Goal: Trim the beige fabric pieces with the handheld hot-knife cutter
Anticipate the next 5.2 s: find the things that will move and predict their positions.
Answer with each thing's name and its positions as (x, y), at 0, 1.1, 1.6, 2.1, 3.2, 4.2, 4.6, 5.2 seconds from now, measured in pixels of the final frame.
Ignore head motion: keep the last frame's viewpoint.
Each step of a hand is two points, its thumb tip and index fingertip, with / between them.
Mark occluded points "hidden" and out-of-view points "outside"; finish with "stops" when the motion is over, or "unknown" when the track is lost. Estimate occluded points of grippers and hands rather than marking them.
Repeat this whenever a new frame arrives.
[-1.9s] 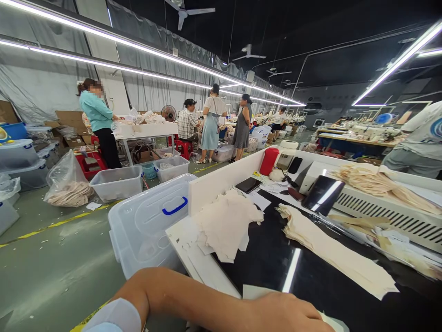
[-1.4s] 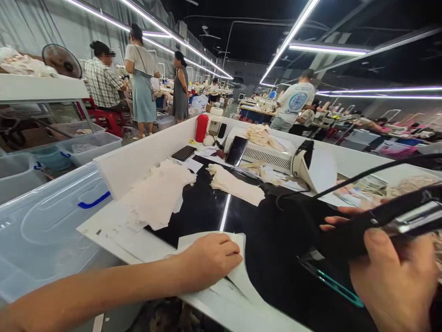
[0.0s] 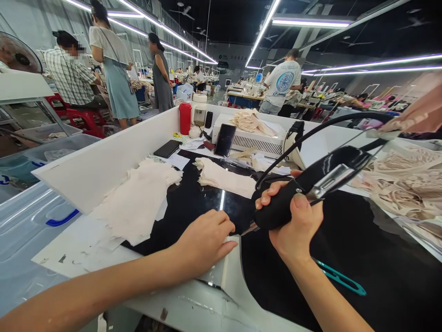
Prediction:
black handheld hot-knife cutter: (311, 187) (313, 187) (312, 187) (306, 190) (303, 190) (304, 190) (304, 190) (296, 193)
beige fabric piece with seam: (224, 269) (223, 270) (222, 270) (222, 270) (229, 287) stops
left hand: (235, 245)/(232, 238) (232, 247)/(233, 239) (233, 246)/(233, 240) (232, 246)/(233, 238) (232, 261)/(227, 270) (228, 257)/(225, 270) (230, 256)/(227, 265) (232, 254)/(230, 260)
right hand: (291, 189)/(292, 175) (299, 190)/(292, 178) (297, 191)/(287, 187) (286, 194)/(288, 178) (285, 194)/(286, 179) (283, 194)/(283, 187) (282, 194)/(287, 181) (274, 195)/(280, 183)

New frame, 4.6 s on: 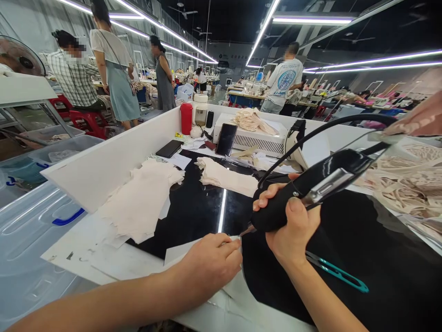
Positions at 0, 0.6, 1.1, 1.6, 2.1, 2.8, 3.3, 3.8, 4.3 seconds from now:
black handheld hot-knife cutter: (306, 188) (297, 190) (310, 188) (370, 235) (351, 233) (351, 230) (347, 228) (356, 238) (349, 235)
beige fabric piece with seam: (232, 284) (232, 283) (227, 282) (214, 235) (203, 234) (202, 230) stops
left hand: (233, 254)/(229, 263) (235, 252)/(233, 258) (233, 254)/(235, 249) (225, 253)/(231, 249) (244, 291)/(246, 272) (239, 285)/(241, 266) (241, 284)/(243, 267) (241, 285)/(243, 267) (241, 282)/(242, 267)
right hand: (284, 192)/(289, 179) (275, 193)/(282, 181) (284, 191)/(286, 184) (318, 226)/(334, 213) (309, 228)/(323, 215) (310, 224)/(324, 212) (304, 224)/(319, 212) (309, 234)/(325, 220) (305, 231)/(320, 218)

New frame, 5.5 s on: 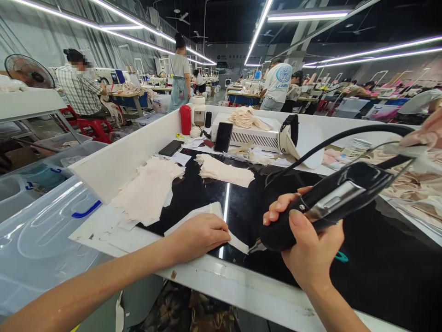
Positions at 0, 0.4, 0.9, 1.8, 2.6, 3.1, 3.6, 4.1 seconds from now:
black handheld hot-knife cutter: (320, 204) (321, 206) (322, 207) (297, 189) (312, 196) (303, 198) (314, 198) (310, 199)
left hand: (229, 239)/(228, 242) (230, 238)/(229, 242) (235, 253)/(234, 245) (237, 255)/(235, 247) (235, 253)/(235, 247) (235, 253)/(237, 243) (235, 252)/(236, 244) (230, 243)/(235, 237)
right hand: (283, 204)/(299, 194) (286, 205)/(302, 194) (285, 207)/(302, 196) (265, 186)/(286, 181) (277, 192)/(299, 186) (271, 195)/(288, 186) (276, 196)/(294, 188) (278, 197)/(296, 190)

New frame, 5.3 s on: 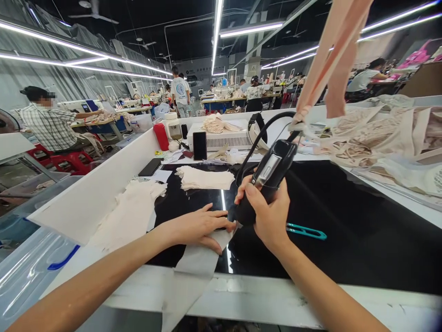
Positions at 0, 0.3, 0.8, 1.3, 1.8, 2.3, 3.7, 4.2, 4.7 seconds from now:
black handheld hot-knife cutter: (264, 181) (256, 180) (255, 182) (253, 188) (253, 190) (263, 182) (275, 204) (278, 205) (280, 206)
beige fabric piece with seam: (198, 262) (194, 262) (194, 263) (194, 264) (197, 264) (200, 275) (216, 246) stops
left hand: (224, 252)/(232, 237) (221, 253)/(225, 237) (224, 258)/(226, 239) (220, 255)/(227, 236) (217, 261)/(232, 231) (213, 259)/(219, 252) (210, 230)/(222, 229) (215, 230)/(224, 231) (214, 232)/(223, 231)
right hand: (240, 182)/(254, 180) (231, 183)/(246, 181) (231, 186)/(243, 184) (228, 192)/(241, 186) (227, 193)/(242, 185) (237, 185)/(252, 182) (246, 206)/(264, 193) unknown

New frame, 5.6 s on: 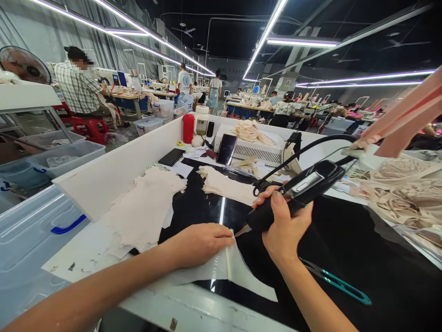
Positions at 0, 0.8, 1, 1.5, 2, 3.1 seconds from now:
black handheld hot-knife cutter: (294, 195) (301, 203) (298, 201) (318, 209) (307, 209) (343, 231)
beige fabric piece with seam: (224, 264) (224, 265) (223, 265) (228, 270) (225, 269) (229, 273)
left hand: (222, 244)/(235, 243) (220, 245)/(233, 249) (219, 243)/(232, 250) (229, 255)/(234, 260) (226, 257)/(233, 261) (234, 266)/(238, 267)
right hand: (268, 190)/(285, 189) (274, 196)/(289, 194) (271, 195)/(286, 195) (288, 202)/(302, 199) (281, 205)/(292, 203) (303, 221)/(321, 216)

